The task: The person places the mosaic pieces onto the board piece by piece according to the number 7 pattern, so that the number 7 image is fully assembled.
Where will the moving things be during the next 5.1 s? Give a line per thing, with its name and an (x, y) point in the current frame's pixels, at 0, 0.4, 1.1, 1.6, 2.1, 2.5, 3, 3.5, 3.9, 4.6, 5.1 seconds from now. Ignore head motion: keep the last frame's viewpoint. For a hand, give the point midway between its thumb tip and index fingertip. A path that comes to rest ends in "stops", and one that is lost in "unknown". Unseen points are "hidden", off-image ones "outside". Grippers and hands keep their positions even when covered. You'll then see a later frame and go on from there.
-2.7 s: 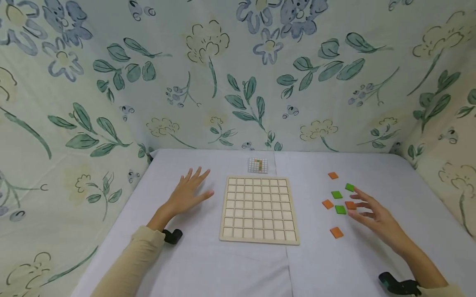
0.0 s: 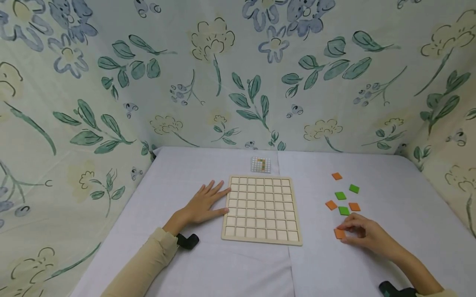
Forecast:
orange square mosaic tile: (340, 234) (339, 232) (316, 205) (291, 189) (270, 182) (259, 182) (252, 186) stops
right hand: (344, 236) (344, 233) (320, 207) (295, 191) (273, 184) (262, 184) (256, 187) (255, 189) (255, 189) (265, 181) (293, 183)

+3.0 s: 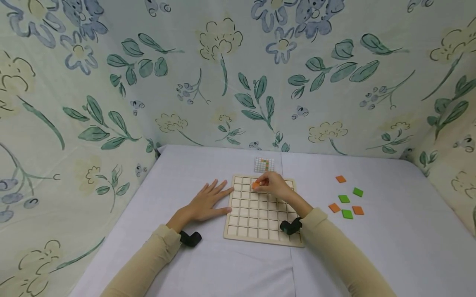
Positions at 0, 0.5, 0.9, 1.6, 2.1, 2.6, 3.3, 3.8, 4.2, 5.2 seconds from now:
right hand: (259, 187) (258, 189) (258, 189) (269, 182) (297, 184) (325, 191) (350, 202) (353, 212) (354, 214) (358, 209)

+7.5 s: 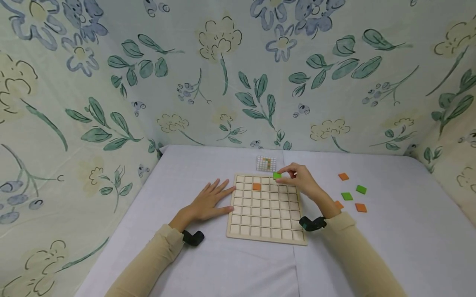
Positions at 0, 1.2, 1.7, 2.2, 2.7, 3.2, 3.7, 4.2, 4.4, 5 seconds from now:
green square mosaic tile: (277, 176) (265, 186) stops
right hand: (281, 178) (268, 188) (268, 189) (269, 188) (280, 181) (304, 181) (330, 188) (344, 198) (345, 201) (344, 206)

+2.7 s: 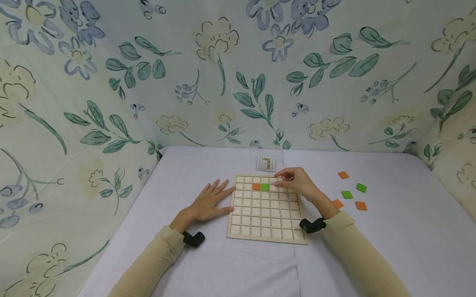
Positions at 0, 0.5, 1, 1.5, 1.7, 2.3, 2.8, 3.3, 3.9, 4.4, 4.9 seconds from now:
orange square mosaic tile: (338, 204) (338, 204) (338, 204) (338, 204) (338, 204) (338, 204) (337, 204) (335, 204) (337, 199) (329, 193) (315, 185)
right hand: (279, 181) (303, 180) (329, 187) (344, 197) (344, 200) (344, 205) (344, 205) (344, 206) (345, 202) (336, 195) (321, 189)

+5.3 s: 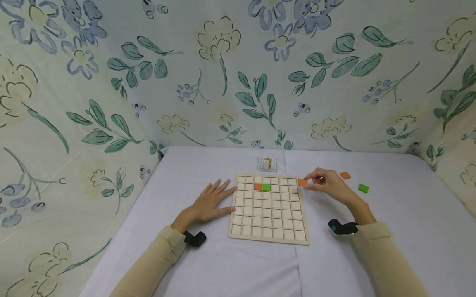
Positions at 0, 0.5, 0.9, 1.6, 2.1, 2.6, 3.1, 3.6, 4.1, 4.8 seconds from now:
orange square mosaic tile: (302, 182) (288, 182) (280, 184) (277, 187) stops
right hand: (309, 185) (294, 185) (285, 186) (282, 188) (282, 189) (281, 189) (281, 189) (282, 187) (301, 181) (337, 184)

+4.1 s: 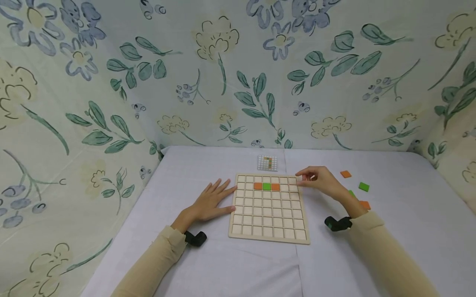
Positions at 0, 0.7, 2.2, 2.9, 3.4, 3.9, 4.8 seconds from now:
green square mosaic tile: (351, 193) (351, 193) (348, 194) (347, 189) (335, 186) (318, 185) (289, 189)
right hand: (301, 180) (337, 183) (355, 196) (354, 192) (343, 189) (325, 189) (295, 192)

